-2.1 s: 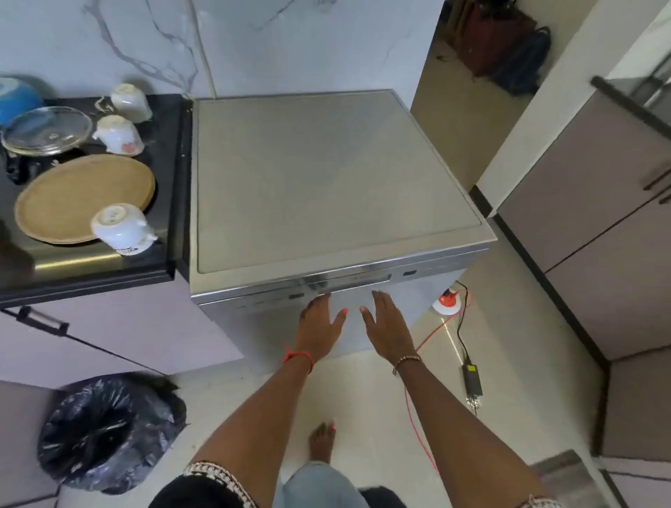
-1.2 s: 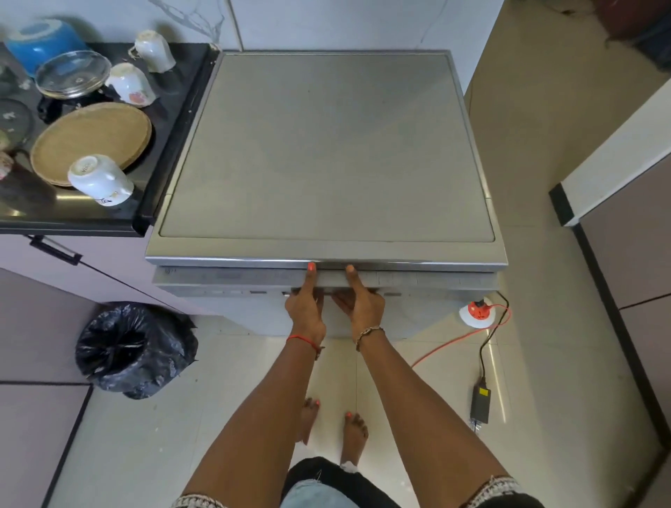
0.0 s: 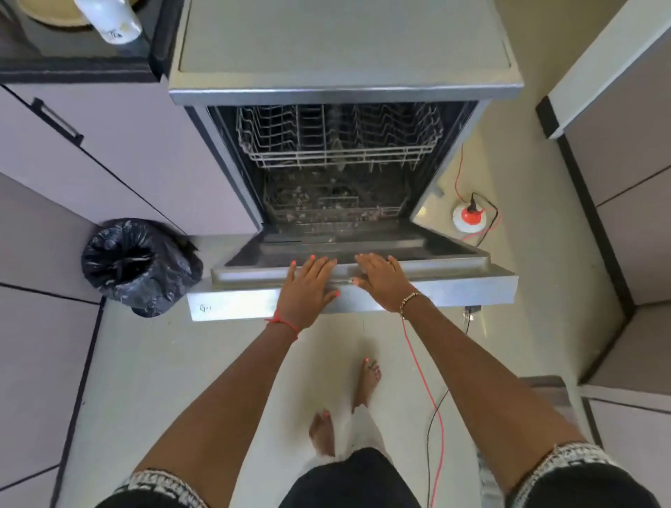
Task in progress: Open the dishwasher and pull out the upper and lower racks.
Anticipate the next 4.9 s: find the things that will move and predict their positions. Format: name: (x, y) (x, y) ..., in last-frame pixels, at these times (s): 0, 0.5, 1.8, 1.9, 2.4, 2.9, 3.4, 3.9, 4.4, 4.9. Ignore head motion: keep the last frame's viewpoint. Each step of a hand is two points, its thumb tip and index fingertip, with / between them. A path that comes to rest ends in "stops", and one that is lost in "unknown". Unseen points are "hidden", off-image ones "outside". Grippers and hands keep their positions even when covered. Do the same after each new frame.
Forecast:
steel dishwasher door: (346, 270) (344, 305) (341, 314) (341, 313) (342, 320) stops
lower wire dish rack: (335, 199) (335, 199) (335, 199) (335, 199) (335, 199) (335, 199) (335, 199) (337, 192) (337, 200) (338, 224)
left hand: (338, 287)/(333, 257) (321, 404)/(330, 363) (324, 414)/(331, 393) (328, 413)/(333, 390) (334, 349)/(334, 332) (335, 278)/(334, 266) (331, 231)/(331, 216) (325, 213)/(327, 193) (327, 231)/(331, 216) (332, 284)/(334, 272)
right hand: (355, 277)/(358, 252) (369, 390)/(356, 353) (364, 416)/(353, 392) (364, 421)/(354, 395) (342, 348)/(340, 330) (346, 282)/(350, 275) (356, 225)/(360, 222) (343, 204)/(343, 191) (351, 220)/(349, 217) (356, 274)/(350, 272)

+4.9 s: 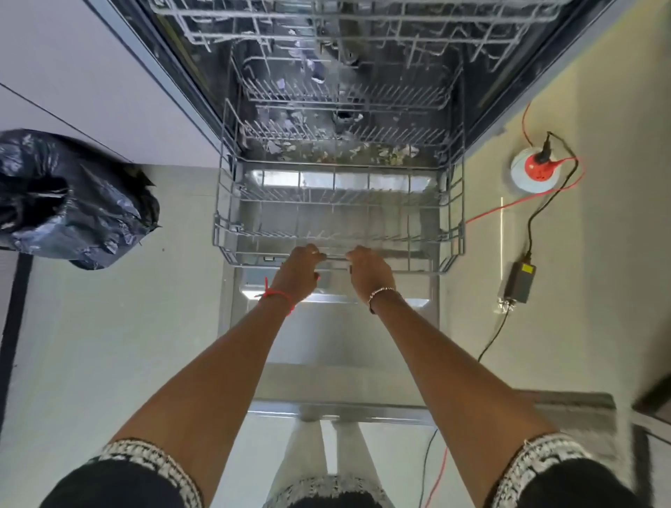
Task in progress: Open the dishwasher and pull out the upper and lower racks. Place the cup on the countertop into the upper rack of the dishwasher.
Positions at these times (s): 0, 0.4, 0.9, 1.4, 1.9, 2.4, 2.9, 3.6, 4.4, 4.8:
lower wire dish rack: (341, 168) (339, 203) (338, 219) (333, 229) stops
upper wire dish rack: (356, 19) (356, 19) (356, 19) outside (352, 36) (344, 121) (344, 178) (384, 130) stops
left hand: (318, 271)/(324, 250) (315, 327)/(321, 303) (320, 341)/(322, 319) (282, 62)/outside (275, 35)/(289, 37) (265, 244)/(281, 241) (266, 409)/(279, 394) outside unknown
right hand: (359, 258)/(351, 252) (354, 319)/(346, 310) (346, 334)/(345, 320) (358, 35)/outside (384, 39)/(363, 21) (377, 260)/(360, 254) (391, 486)/(373, 461) outside unknown

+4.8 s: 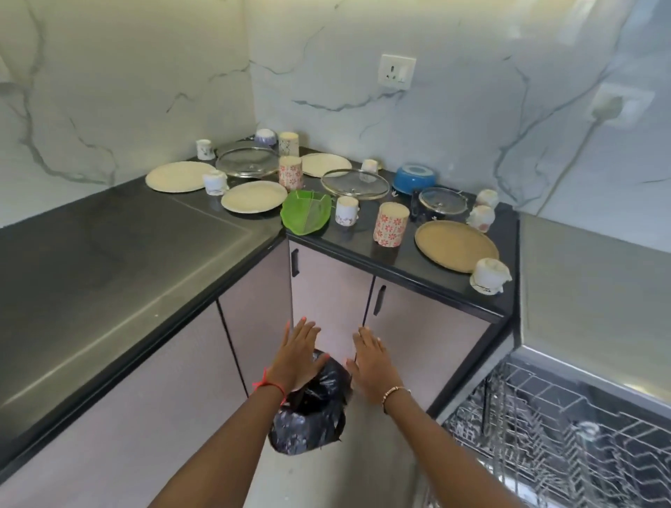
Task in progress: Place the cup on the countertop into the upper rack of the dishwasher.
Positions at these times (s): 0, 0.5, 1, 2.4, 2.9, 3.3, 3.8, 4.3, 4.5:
red floral mug: (390, 224) (390, 224) (388, 227) (384, 425) outside outside outside outside outside
left hand: (329, 348)/(320, 323) (362, 272)/(351, 253) (367, 240)/(360, 230) (359, 447)/(349, 389) outside outside outside outside outside
right hand: (348, 353)/(354, 327) (379, 259)/(393, 239) (376, 218)/(391, 200) (371, 428)/(386, 389) outside outside outside outside outside

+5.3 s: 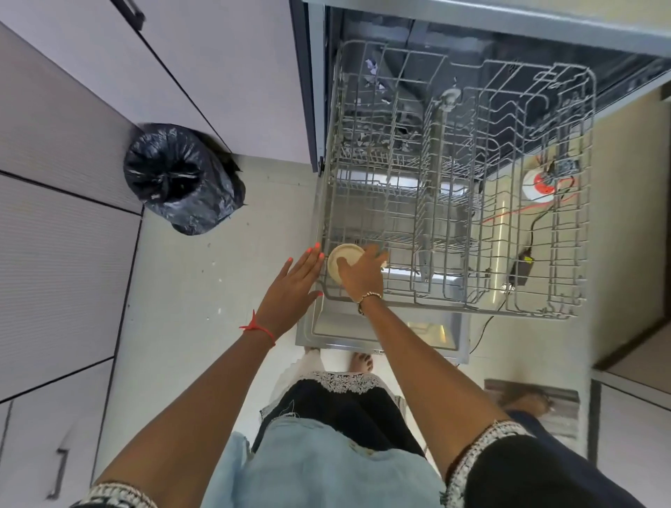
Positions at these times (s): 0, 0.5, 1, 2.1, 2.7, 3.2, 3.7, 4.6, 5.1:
left hand: (316, 299)/(319, 258) (317, 299)/(319, 259) (319, 299)/(318, 259) (325, 329)/(308, 284) (233, 344)/(211, 298) (4, 283)/outside outside outside outside
right hand: (338, 257)/(366, 246) (342, 287)/(341, 239) (333, 276)/(360, 235) (364, 318)/(372, 274) (258, 317)/(260, 271) (48, 246)/(63, 206) outside outside outside

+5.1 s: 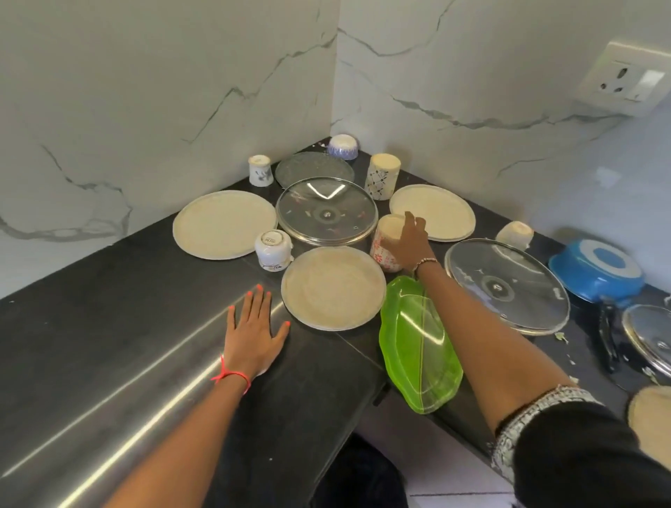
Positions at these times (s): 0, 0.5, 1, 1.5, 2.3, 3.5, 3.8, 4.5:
red floral mug: (389, 243) (404, 238) (431, 296) (478, 493) outside hidden hidden outside
left hand: (286, 320)/(265, 288) (288, 320)/(266, 290) (332, 354)/(298, 314) outside/(359, 467) outside unknown
right hand: (380, 240)/(407, 214) (392, 234)/(422, 208) (420, 305)/(448, 259) outside/(492, 432) outside unknown

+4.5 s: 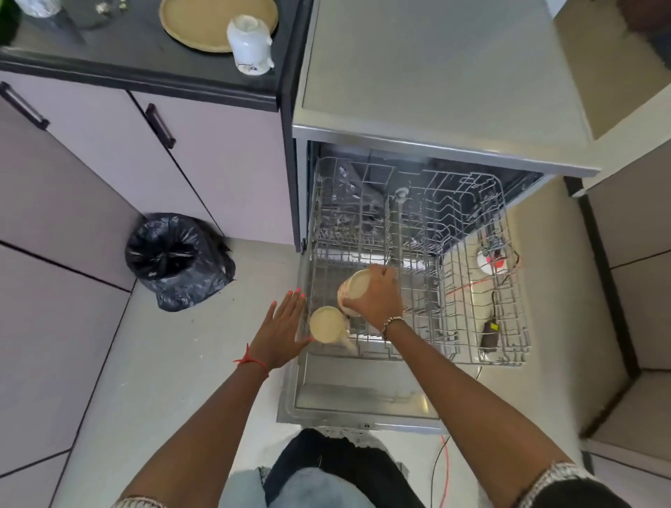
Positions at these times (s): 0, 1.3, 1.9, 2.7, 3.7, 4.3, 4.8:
red floral mug: (355, 292) (329, 287) (327, 289) (327, 289) hidden hidden hidden
left hand: (315, 333)/(303, 292) (297, 317)/(296, 288) (188, 345)/(179, 315) outside outside outside outside
right hand: (340, 301)/(369, 268) (323, 295)/(335, 258) (237, 308)/(241, 268) (29, 211)/(37, 179) outside outside outside

